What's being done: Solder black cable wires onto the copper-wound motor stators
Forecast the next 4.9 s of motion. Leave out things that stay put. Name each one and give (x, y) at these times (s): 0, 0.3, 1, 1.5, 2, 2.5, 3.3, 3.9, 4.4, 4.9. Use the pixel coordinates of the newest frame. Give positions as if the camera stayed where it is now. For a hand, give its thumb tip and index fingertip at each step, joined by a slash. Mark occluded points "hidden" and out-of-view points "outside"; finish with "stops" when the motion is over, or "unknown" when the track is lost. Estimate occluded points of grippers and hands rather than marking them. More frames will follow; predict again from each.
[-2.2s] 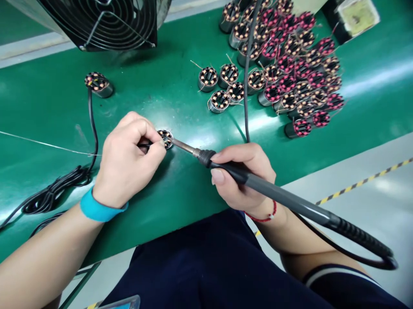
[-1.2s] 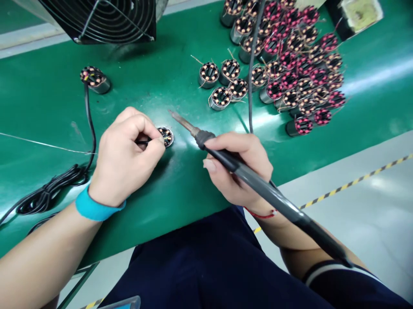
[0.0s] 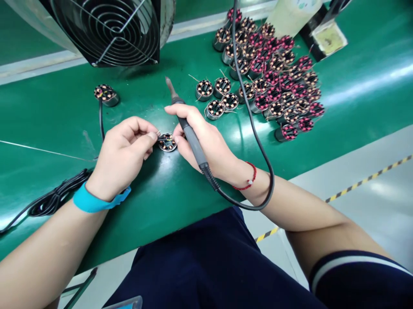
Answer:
soldering iron: (192, 139) (194, 138) (195, 135) (191, 137) (223, 139) (239, 161) (233, 157) (185, 136) (190, 134) (193, 135)
thin solder wire: (48, 152) (41, 149) (41, 134) (44, 141) (48, 142) (57, 143) (58, 145) (48, 143) (56, 152) (50, 152)
left hand: (156, 136)/(157, 136) (156, 135)/(154, 136) (162, 142)/(165, 146) (158, 140)/(161, 145) (159, 139)/(161, 143) (159, 138)/(161, 144) (159, 137)/(161, 144) (159, 137)/(162, 144) (159, 138)/(160, 140) (159, 135)/(161, 135)
right hand: (181, 137)/(166, 111) (179, 140)/(166, 109) (178, 138)/(168, 105) (176, 136)/(160, 108) (196, 132)/(186, 109) (205, 154)/(206, 149) (202, 149)/(200, 137) (174, 135)/(155, 112) (178, 136)/(162, 113) (183, 136)/(163, 107)

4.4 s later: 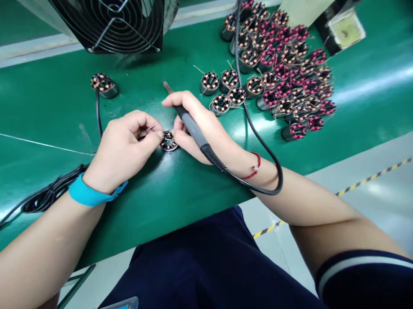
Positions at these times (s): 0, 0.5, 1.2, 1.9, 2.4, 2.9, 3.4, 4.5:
soldering iron: (194, 130) (196, 131) (182, 139) (192, 137) (182, 139) (182, 138) (201, 126) (212, 118)
copper-wound stator with black cable: (169, 142) (168, 140) (162, 145) (163, 140) (164, 132) (165, 132) (110, 104) outside
copper-wound stator with black cable: (103, 85) (103, 85) (103, 85) (103, 85) (103, 85) (103, 85) (96, 79) outside
thin solder wire: (48, 146) (41, 145) (32, 142) (25, 145) (24, 150) (18, 147) outside outside
left hand: (161, 134)/(161, 136) (160, 131)/(163, 130) (155, 135)/(154, 142) (152, 131)/(149, 140) (161, 133)/(154, 141) (161, 132)/(158, 139) (92, 89)/(83, 72) outside
right hand: (181, 132)/(164, 106) (186, 131)/(166, 100) (171, 141)/(151, 116) (178, 138)/(161, 105) (178, 135)/(159, 104) (175, 138)/(157, 104) (185, 127)/(176, 89) (201, 119)/(191, 88)

